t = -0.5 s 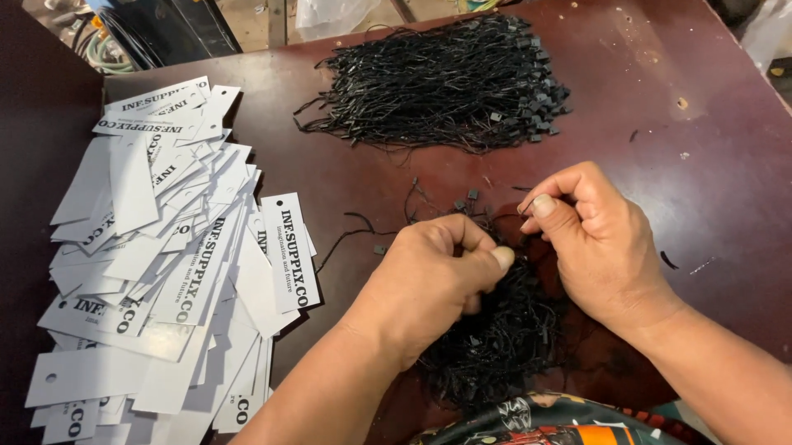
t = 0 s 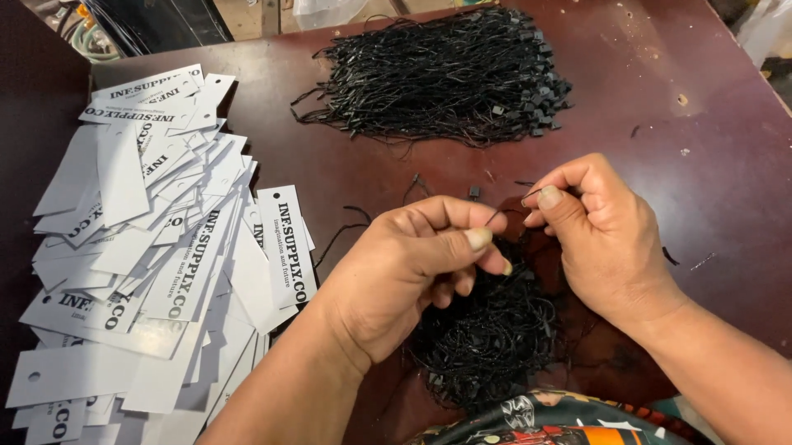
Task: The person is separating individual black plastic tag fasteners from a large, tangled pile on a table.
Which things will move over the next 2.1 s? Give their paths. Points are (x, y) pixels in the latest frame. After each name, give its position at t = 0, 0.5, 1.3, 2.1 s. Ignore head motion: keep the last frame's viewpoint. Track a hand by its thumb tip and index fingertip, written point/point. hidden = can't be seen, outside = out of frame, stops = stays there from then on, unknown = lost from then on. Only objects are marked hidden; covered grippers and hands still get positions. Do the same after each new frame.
black string tag fastener: (512, 206) (508, 199) (513, 207) (529, 189)
left hand: (490, 235)/(498, 227) (474, 210)/(470, 231) (491, 234)/(490, 232) (468, 234)/(485, 182)
right hand: (540, 187)/(541, 195) (547, 189)/(545, 193) (547, 187)/(545, 193) (577, 171)/(568, 181)

